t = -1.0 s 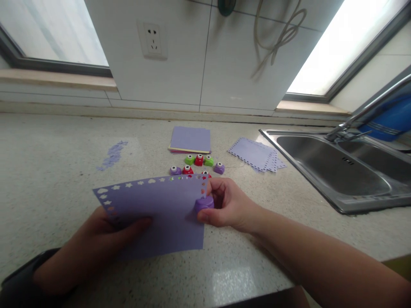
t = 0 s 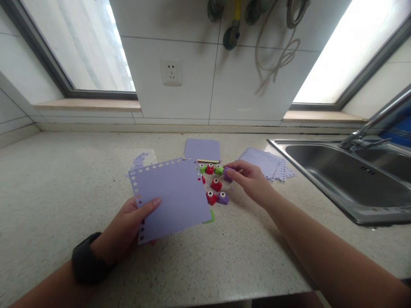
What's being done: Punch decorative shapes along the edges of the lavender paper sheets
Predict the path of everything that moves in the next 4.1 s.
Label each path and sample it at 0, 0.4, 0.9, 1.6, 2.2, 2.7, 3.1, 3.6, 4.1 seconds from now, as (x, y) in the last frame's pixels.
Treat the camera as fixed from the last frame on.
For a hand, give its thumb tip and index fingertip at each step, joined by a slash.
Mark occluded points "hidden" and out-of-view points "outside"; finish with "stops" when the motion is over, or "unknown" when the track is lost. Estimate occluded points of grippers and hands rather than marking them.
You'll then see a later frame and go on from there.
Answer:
lavender paper sheet with punched edges: (170, 198) (168, 189) (167, 188) (168, 189) (168, 190) (157, 183) (152, 180) stops
purple craft punch: (228, 174) (229, 185) (232, 197) (232, 203) (237, 208) stops
left hand: (165, 199)/(167, 195) (164, 195)/(165, 194) (165, 197)/(164, 194) (165, 197)/(165, 195) (165, 198)/(165, 196) (157, 194)/(156, 191) (155, 193)/(150, 188) stops
right hand: (225, 171)/(223, 169) (222, 184)/(221, 185) (222, 189)/(224, 193) (222, 192)/(220, 192) (228, 180)/(222, 178) (239, 166)/(234, 162) (224, 207)/(225, 201) (213, 210)/(204, 187) (202, 204)/(193, 185)

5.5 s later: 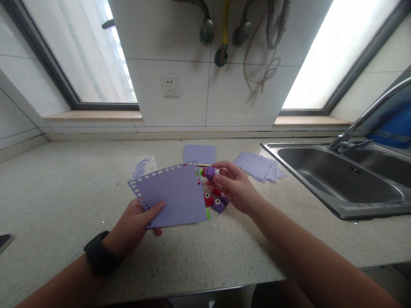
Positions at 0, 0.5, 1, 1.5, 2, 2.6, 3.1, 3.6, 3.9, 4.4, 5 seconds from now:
lavender paper sheet with punched edges: (171, 195) (178, 205) (177, 208) (177, 208) (177, 208) (175, 204) (173, 199) stops
purple craft punch: (211, 173) (224, 178) (226, 189) (223, 189) (217, 187) (210, 188) (207, 193) (207, 195) (207, 194) (207, 191) (208, 190)
left hand: (170, 204)/(168, 206) (171, 208)/(167, 216) (166, 207)/(169, 209) (167, 208)/(171, 209) (166, 209)/(168, 214) (167, 207)/(161, 228) (166, 204)/(163, 224) (166, 204)/(162, 214) (165, 204)/(161, 211) (165, 203)/(163, 203) (166, 203)/(167, 200)
right hand: (213, 175)/(213, 169) (219, 190)/(227, 171) (221, 202)/(228, 179) (219, 203)/(224, 179) (215, 201)/(215, 180) (210, 200)/(206, 183) (205, 201)/(204, 187) (204, 205)/(206, 191) (205, 197)/(204, 190) (206, 193)/(204, 189) (207, 191)/(205, 188)

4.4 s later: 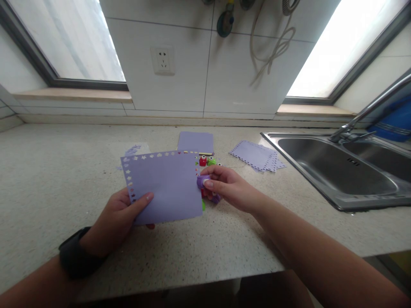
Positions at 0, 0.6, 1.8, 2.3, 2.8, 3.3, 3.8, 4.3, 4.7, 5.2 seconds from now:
purple craft punch: (204, 181) (204, 181) (204, 181) (203, 182) (202, 184) (203, 186) (205, 189) (205, 191) (205, 193) (205, 189)
left hand: (156, 194)/(154, 194) (156, 193)/(159, 190) (157, 193)/(160, 190) (158, 194)/(160, 193) (157, 196)/(160, 194) (157, 197)/(161, 195) (158, 199)/(161, 197) (158, 199)/(164, 197) (157, 200)/(163, 196) (157, 200)/(162, 195)
right hand: (202, 184)/(200, 179) (203, 182)/(201, 178) (203, 182)/(201, 179) (202, 183)/(200, 179) (200, 188)/(200, 180) (202, 194)/(198, 186) (200, 197)/(204, 190) (198, 201)/(208, 191) (197, 201)/(209, 192) (198, 198)/(207, 188)

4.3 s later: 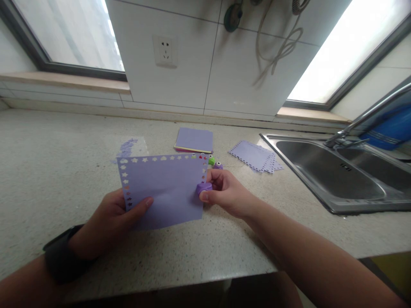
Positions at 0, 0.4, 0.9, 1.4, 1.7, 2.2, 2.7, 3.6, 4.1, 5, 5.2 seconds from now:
lavender paper sheet with punched edges: (164, 190) (164, 190) (162, 190) (161, 185) (160, 182) (158, 178) (156, 179) (145, 166) (147, 166) (151, 169) (155, 172)
purple craft punch: (204, 190) (204, 191) (205, 188) (219, 162) (217, 164) (213, 169) (208, 171) (206, 180) stops
red craft punch: hidden hidden hidden hidden hidden hidden hidden (191, 168) (191, 168) (200, 170) (202, 170)
left hand: (155, 196)/(161, 195) (154, 198)/(160, 193) (153, 197)/(159, 191) (154, 190)/(156, 188) (152, 188)/(154, 183) (151, 186)/(152, 181) (151, 184)/(153, 179) (144, 177)/(144, 174) (143, 179)/(144, 174) (144, 179)/(145, 172) (145, 181)/(147, 174)
right hand: (197, 200)/(208, 190) (196, 200)/(209, 191) (198, 197)/(207, 187) (220, 160)/(217, 161) (212, 163)/(211, 163) (210, 168)/(208, 166) (207, 169)/(204, 167) (223, 159)/(217, 156) (211, 179)/(210, 177) (193, 174)/(192, 173) (206, 169)/(202, 170)

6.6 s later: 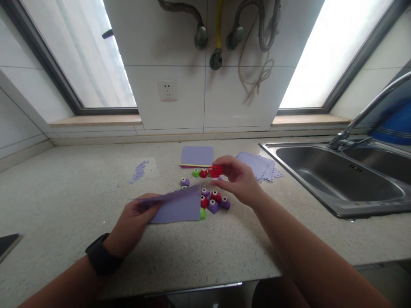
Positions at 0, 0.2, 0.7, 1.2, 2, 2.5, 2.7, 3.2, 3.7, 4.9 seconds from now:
lavender paper sheet with punched edges: (173, 205) (174, 206) (171, 209) (169, 209) (168, 209) (168, 209) (168, 209) (174, 208) (172, 202) (178, 189)
red craft punch: (216, 171) (215, 180) (216, 191) (217, 195) (217, 196) (218, 196) (217, 197) (211, 194) (205, 194) (208, 186)
left hand: (162, 201)/(164, 200) (161, 202)/(164, 201) (159, 204)/(162, 203) (160, 205)/(162, 203) (161, 206)/(163, 204) (160, 207)/(163, 204) (161, 206)/(163, 204) (163, 204)/(164, 204) (162, 202)/(163, 197) (155, 208)/(169, 212)
right hand: (211, 185)/(215, 167) (211, 195)/(215, 174) (212, 207)/(214, 182) (213, 211)/(212, 188) (213, 214)/(213, 188) (214, 214)/(213, 188) (213, 214)/(212, 190) (208, 208)/(207, 190) (202, 203)/(206, 195) (206, 187)/(205, 188)

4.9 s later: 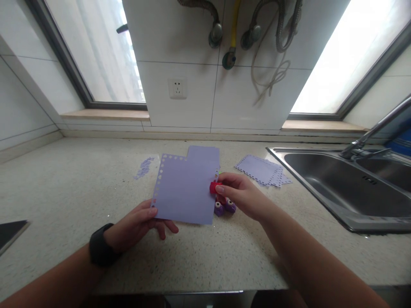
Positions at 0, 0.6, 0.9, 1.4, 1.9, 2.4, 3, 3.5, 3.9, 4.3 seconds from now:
lavender paper sheet with punched edges: (184, 189) (173, 192) (162, 192) (156, 191) (158, 186) (161, 184) stops
red craft punch: (216, 188) (209, 193) (208, 195) (204, 199) (206, 199) (207, 194) stops
left hand: (161, 207)/(174, 211) (175, 218)/(180, 232) (172, 209)/(179, 223) (172, 211)/(179, 221) (170, 209)/(175, 223) (172, 212)/(176, 225) stops
right hand: (214, 189)/(213, 190) (209, 200)/(207, 187) (205, 208)/(203, 187) (201, 216)/(204, 195) (202, 213)/(202, 194) (204, 198)/(202, 189) (203, 196)/(202, 190) stops

